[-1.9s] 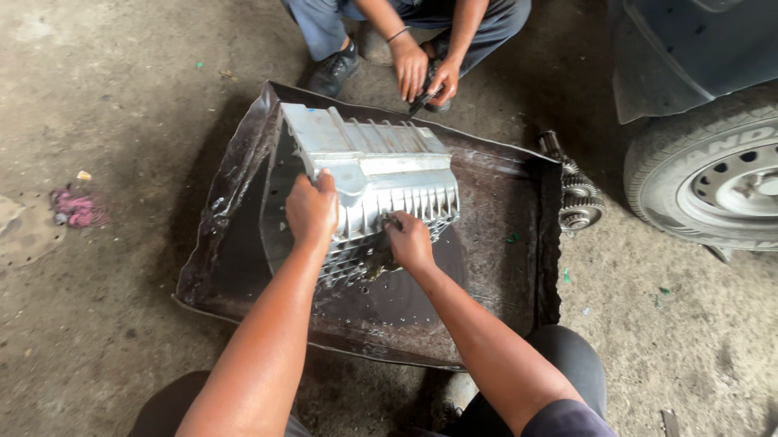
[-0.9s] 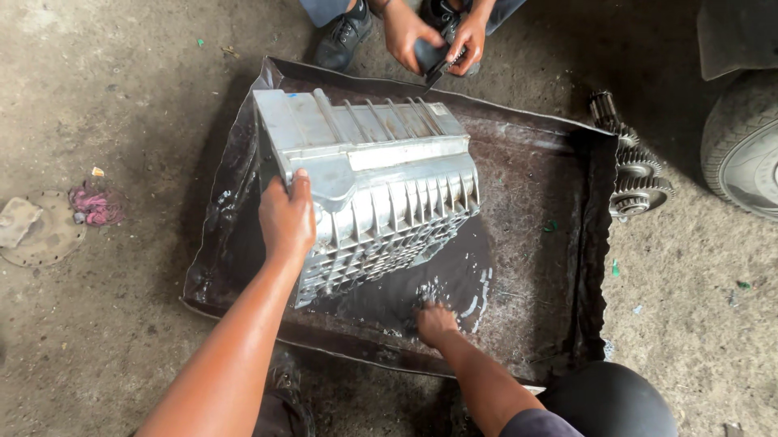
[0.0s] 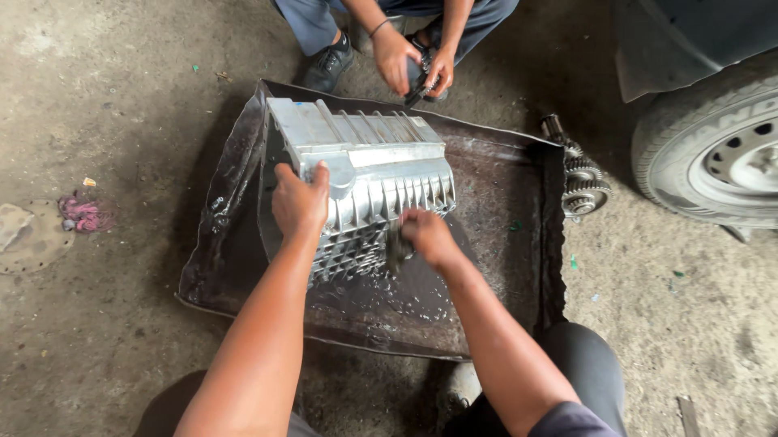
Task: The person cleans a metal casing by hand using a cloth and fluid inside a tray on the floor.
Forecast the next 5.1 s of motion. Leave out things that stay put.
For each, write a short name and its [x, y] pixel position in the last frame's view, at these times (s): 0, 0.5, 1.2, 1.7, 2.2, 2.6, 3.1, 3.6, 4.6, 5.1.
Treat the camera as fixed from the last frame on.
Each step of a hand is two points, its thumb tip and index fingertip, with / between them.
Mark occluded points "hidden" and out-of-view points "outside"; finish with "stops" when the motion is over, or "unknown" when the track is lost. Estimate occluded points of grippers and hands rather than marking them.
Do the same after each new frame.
wet olive-green cloth: [396, 246] [361, 236] [371, 227] [411, 228] [395, 247] [406, 245] [403, 216] [394, 242] [401, 244] [402, 263]
right hand: [403, 228]/[399, 227] [377, 244]/[368, 220] [382, 228]/[369, 206] [420, 198]/[411, 190] [411, 237]/[399, 203] [413, 232]/[403, 182] [416, 193]/[421, 167] [408, 228]/[403, 203] [410, 224]/[402, 188] [416, 241]/[401, 200]

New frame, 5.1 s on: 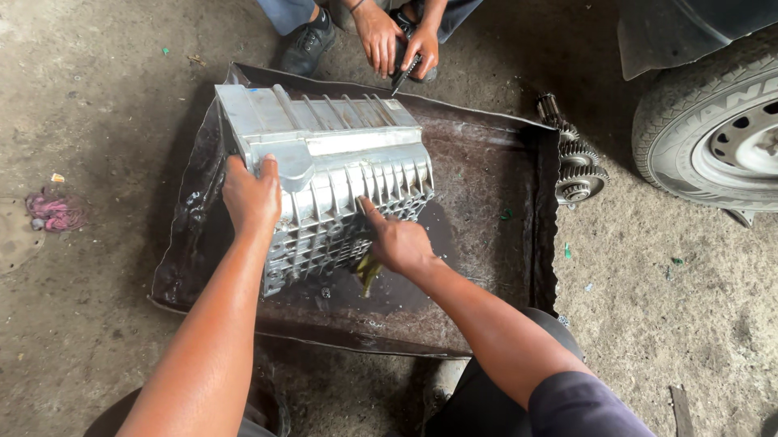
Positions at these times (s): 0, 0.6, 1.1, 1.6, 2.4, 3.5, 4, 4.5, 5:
wet olive-green cloth: [368, 265] [365, 272] [363, 233] [366, 250] [373, 259] [378, 245] [378, 244] [371, 254] [385, 240]
right hand: [383, 242]/[368, 199] [374, 245]/[367, 205] [365, 223]/[363, 202] [368, 231]/[363, 203] [375, 231]/[371, 206] [389, 207]/[386, 188] [380, 236]/[382, 202] [380, 233]/[381, 200] [398, 208]/[398, 195]

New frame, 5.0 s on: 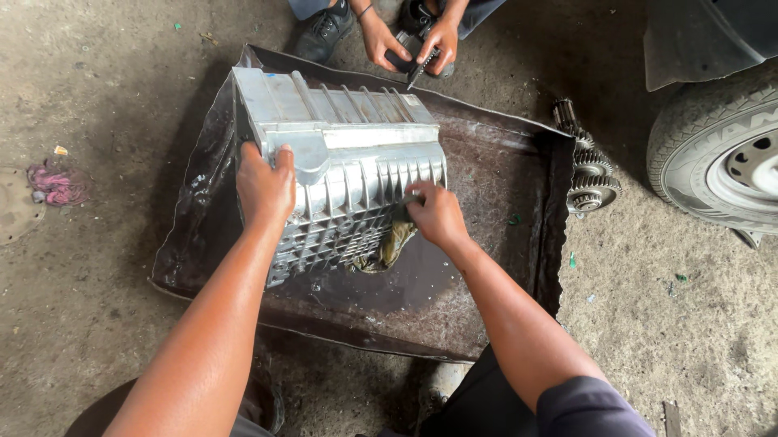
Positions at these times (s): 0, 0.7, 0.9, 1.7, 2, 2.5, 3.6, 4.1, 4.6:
left hand: [287, 147]/[268, 154] [290, 151]/[269, 157] [306, 157]/[285, 161] [296, 153]/[275, 158] [289, 152]/[267, 158] [299, 157]/[280, 162] [285, 145]/[268, 149] [290, 148]/[272, 153] [298, 151]/[277, 154]
right hand: [412, 204]/[412, 190] [392, 193]/[402, 190] [403, 174]/[414, 174] [394, 181]/[406, 179] [389, 198]/[399, 190] [401, 180]/[412, 181] [395, 208]/[404, 205] [406, 192]/[414, 178] [410, 183]/[422, 186]

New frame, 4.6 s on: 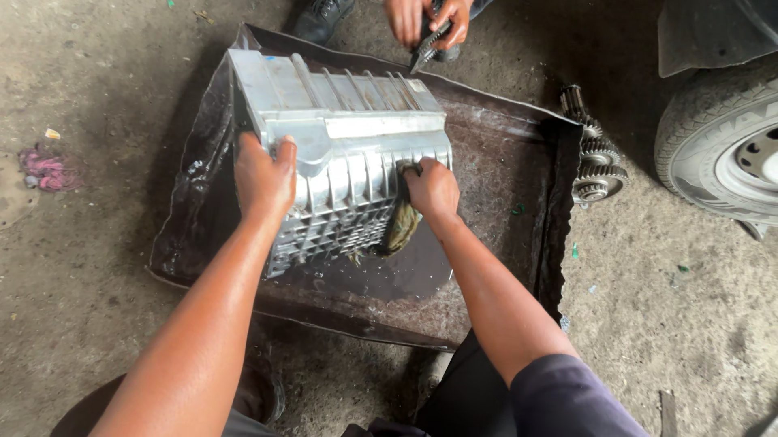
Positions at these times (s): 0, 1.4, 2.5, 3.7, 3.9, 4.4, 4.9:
wet olive-green cloth: [402, 218] [394, 221] [394, 226] [393, 224] [391, 226] [394, 223] [397, 255]
right hand: [406, 174]/[418, 177] [404, 171]/[414, 178] [398, 190]/[413, 182] [402, 174]/[410, 182] [398, 191]/[410, 182] [404, 174]/[413, 181] [405, 261]/[415, 262]

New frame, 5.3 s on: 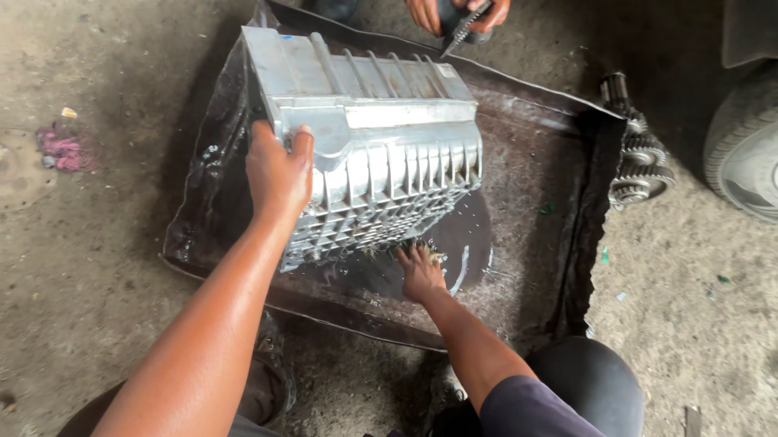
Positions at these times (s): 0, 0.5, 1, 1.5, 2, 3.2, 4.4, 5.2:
wet olive-green cloth: [425, 255] [427, 280] [424, 274] [441, 243] [441, 204] [431, 220] [424, 214] [431, 217]
right hand: [413, 277]/[404, 249] [417, 291]/[409, 263] [412, 271]/[416, 269] [447, 204]/[449, 207] [451, 170]/[450, 151] [447, 179]/[446, 167] [443, 175]/[440, 171] [452, 172]/[450, 168]

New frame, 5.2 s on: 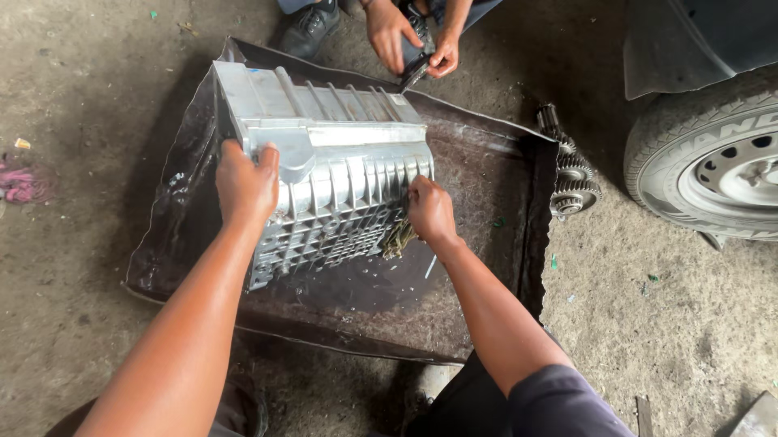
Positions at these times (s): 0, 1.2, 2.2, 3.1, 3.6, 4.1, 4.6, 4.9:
wet olive-green cloth: [399, 235] [401, 232] [397, 234] [393, 240] [403, 228] [385, 247] [379, 266] [388, 273]
left hand: [272, 146]/[250, 150] [269, 148]/[250, 154] [276, 151]/[252, 157] [272, 148]/[247, 152] [282, 156]/[260, 161] [289, 149]/[257, 149] [268, 145]/[241, 147] [263, 148]/[239, 147]
right hand: [415, 192]/[414, 189] [411, 203]/[406, 190] [411, 184]/[407, 178] [413, 199]/[408, 191] [416, 170]/[412, 162] [407, 206]/[403, 197] [394, 261]/[396, 256] [400, 290]/[394, 267]

